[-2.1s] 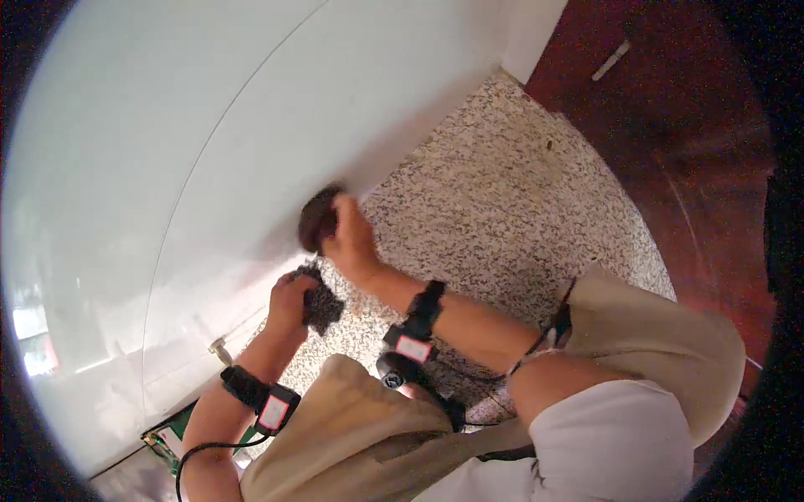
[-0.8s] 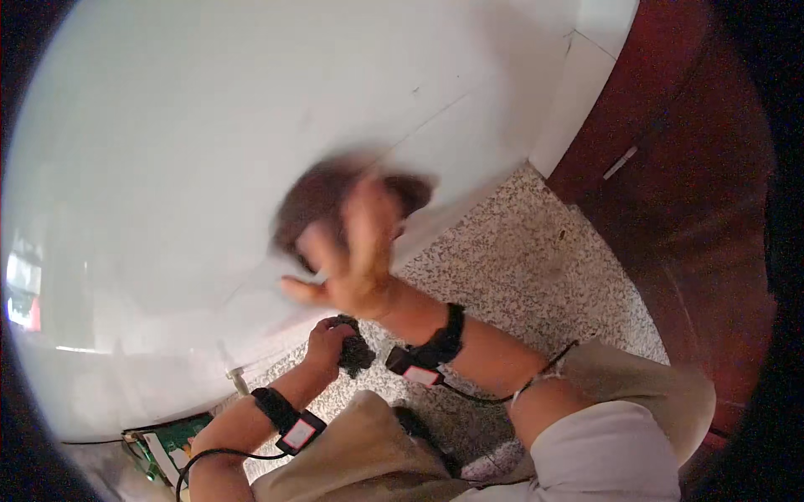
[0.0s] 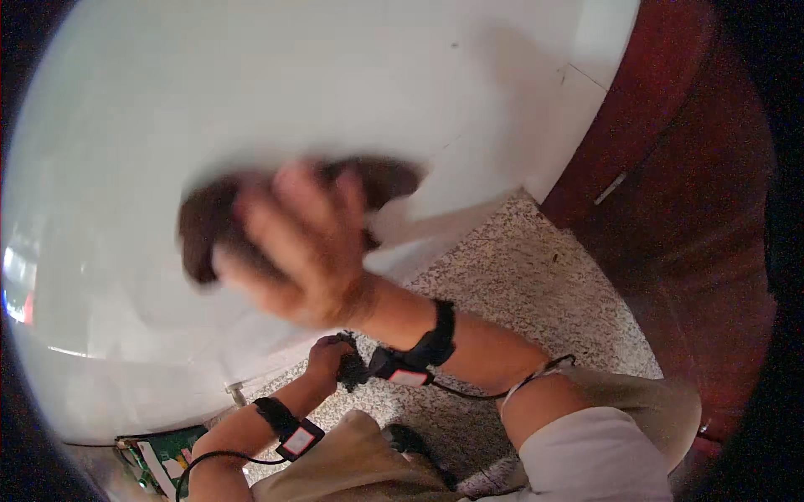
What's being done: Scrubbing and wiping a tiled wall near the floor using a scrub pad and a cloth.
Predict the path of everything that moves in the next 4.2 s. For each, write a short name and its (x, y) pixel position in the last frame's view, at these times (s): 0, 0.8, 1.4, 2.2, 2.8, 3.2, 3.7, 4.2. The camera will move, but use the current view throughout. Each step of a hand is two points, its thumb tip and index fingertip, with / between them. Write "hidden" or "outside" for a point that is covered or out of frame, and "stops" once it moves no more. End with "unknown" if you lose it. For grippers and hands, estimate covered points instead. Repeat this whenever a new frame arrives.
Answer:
dark brown cloth: (283, 201) (389, 47) (523, 78) (279, 267) hidden (332, 243) (471, 155) (413, 252)
steel wool scrub pad: (350, 365) (356, 360) (360, 352) (363, 356) (369, 348) (373, 348) (355, 357) (348, 351)
left hand: (352, 353)/(352, 344) (358, 350)/(357, 339) (361, 339)/(360, 327) (364, 342)/(367, 340) (371, 339)/(365, 326) (374, 345)/(375, 337) (353, 341)/(355, 334) (346, 337)/(348, 332)
right hand: (252, 278)/(227, 251) (326, 128)/(351, 61) (503, 88)/(537, 69) (271, 334)/(248, 323) unknown

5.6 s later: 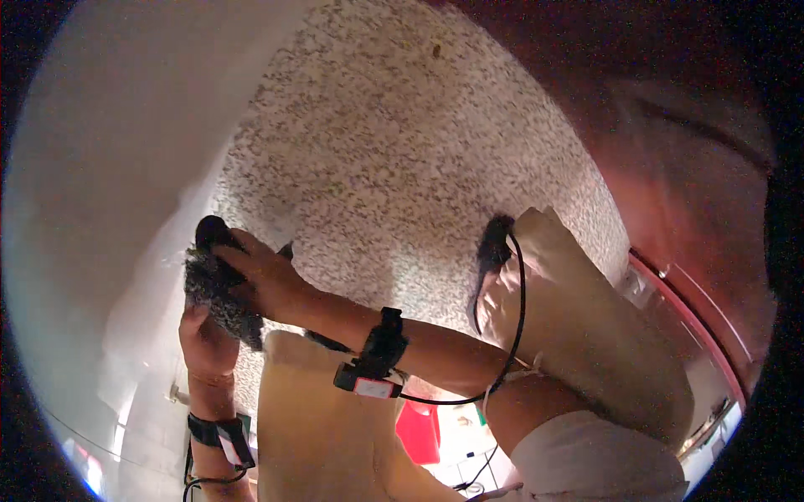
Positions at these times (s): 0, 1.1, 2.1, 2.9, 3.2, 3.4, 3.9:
dark brown cloth: (224, 246) (339, 383) (297, 488) (218, 475) (207, 481) (215, 476) outside
steel wool scrub pad: (220, 295) (293, 391) (268, 501) (199, 485) outside (200, 500) outside
red plastic stool: (418, 430) (418, 430) (392, 462) (376, 455) (365, 454) stops
left hand: (200, 306)/(216, 264) (268, 387)/(289, 369) (247, 501)/(259, 474) (176, 480)/(190, 468) (182, 476)/(196, 465) (185, 473)/(198, 458) outside/(209, 501)
right hand: (234, 286)/(220, 245) (620, 361)/(622, 343) (360, 460)/(354, 450) (357, 451)/(337, 445) (287, 420)/(283, 404) (281, 406)/(274, 388) outside

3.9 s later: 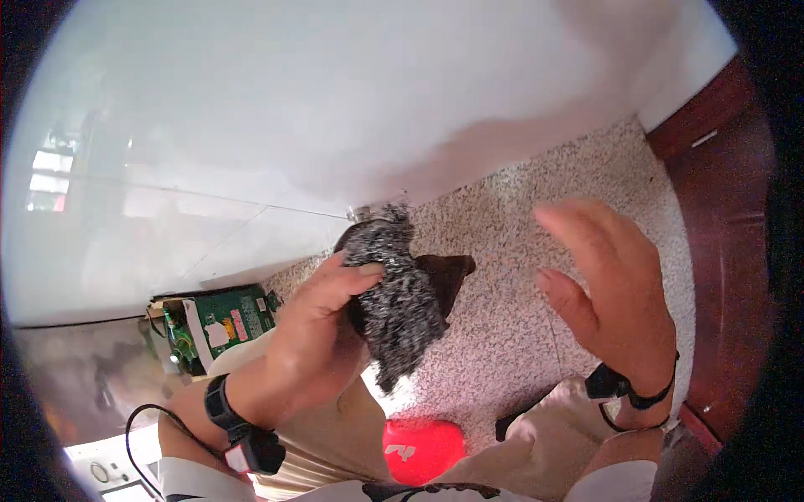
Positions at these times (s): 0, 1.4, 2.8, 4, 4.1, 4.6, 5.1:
dark brown cloth: (433, 276) (266, 269) (300, 305) (327, 291) (323, 283) (328, 278) (340, 290)
steel wool scrub pad: (396, 299) (571, 34) (526, 114) (593, 72) (598, 79) (567, 89) (504, 96)
left hand: (385, 274)/(404, 252) (205, 238)/(241, 219) (241, 277)/(285, 230) (277, 268)/(314, 248) (265, 254)/(305, 233) (272, 251)/(313, 236) (294, 269)/(330, 247)
right hand: (544, 281)/(543, 226) (579, 20)/(606, 26) (530, 96)/(543, 95) (596, 60)/(606, 62) (598, 67)/(609, 70) (570, 83)/(587, 73) (507, 96)/(534, 70)

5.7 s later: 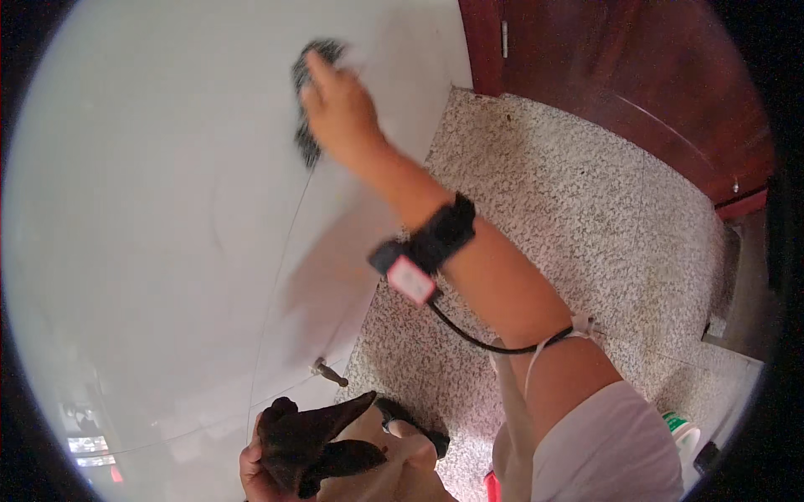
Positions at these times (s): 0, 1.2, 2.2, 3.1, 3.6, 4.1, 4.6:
dark brown cloth: (308, 446) (312, 448) (297, 446) (284, 393) (283, 393) (277, 391) (276, 392)
steel wool scrub pad: (310, 100) (341, 240) (346, 220) (364, 206) (354, 216) (351, 226) (316, 209)
left hand: (256, 443)/(278, 420) (260, 448)/(282, 425) (255, 438)/(275, 418) (272, 400)/(268, 389) (264, 402)/(261, 391) (271, 405)/(262, 386) (239, 402)/(252, 385)
right hand: (300, 113)/(302, 74) (340, 232)/(350, 204) (352, 213)/(361, 182) (354, 209)/(366, 184) (352, 213)/(362, 184) (347, 223)/(357, 193) (317, 218)/(322, 179)

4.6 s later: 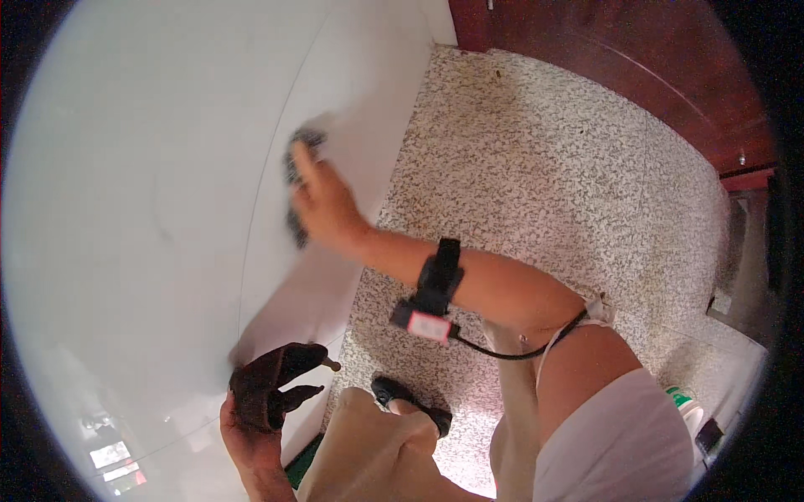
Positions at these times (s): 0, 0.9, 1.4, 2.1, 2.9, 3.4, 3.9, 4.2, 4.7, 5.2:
dark brown cloth: (268, 383) (267, 382) (264, 385) (263, 389) (267, 408) (275, 404) (271, 397) (264, 376) (265, 359) (263, 359)
steel wool scrub pad: (297, 179) (316, 122) (306, 144) (336, 126) (358, 201) (363, 232) (360, 207) (374, 184) (365, 210) (363, 212)
left hand: (230, 397)/(242, 377) (228, 397)/(239, 379) (228, 397)/(242, 379) (225, 402)/(238, 386) (229, 425)/(242, 410) (232, 414)/(251, 406) (226, 411)/(242, 402) (219, 392)/(239, 381) (268, 385)/(240, 362) (220, 374)/(235, 362)
right hand: (297, 190)/(301, 146) (322, 132)/(313, 89) (314, 159)/(303, 116) (331, 126)/(329, 84) (355, 201)/(367, 175) (360, 232)/(368, 202) (353, 206)/(370, 178) (368, 182)/(383, 156) (362, 212)/(371, 185) (356, 216)/(367, 192)

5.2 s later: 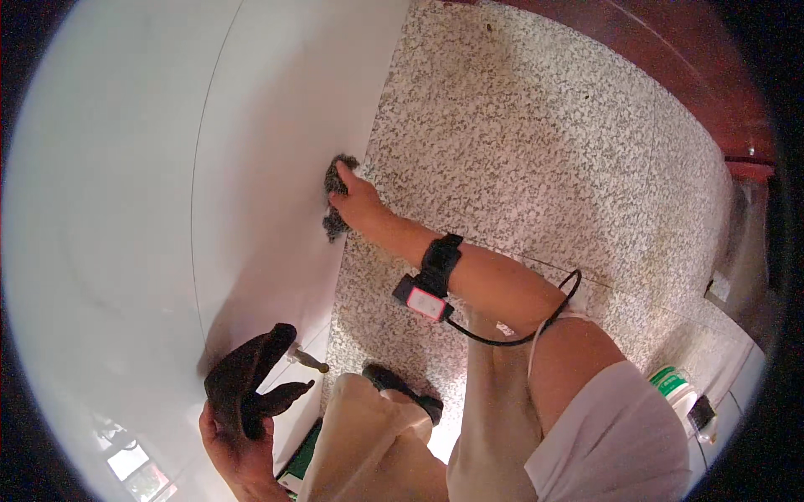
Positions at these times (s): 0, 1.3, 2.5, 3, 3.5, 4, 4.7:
steel wool scrub pad: (335, 196) (332, 199) (340, 161) (358, 172) (359, 197) (358, 191) (352, 196)
right hand: (328, 202)/(338, 171) (325, 200)/(337, 168) (342, 158)/(352, 129) (352, 170)/(360, 140) (352, 203)/(357, 174) (350, 196)/(358, 168) (345, 199)/(356, 172)

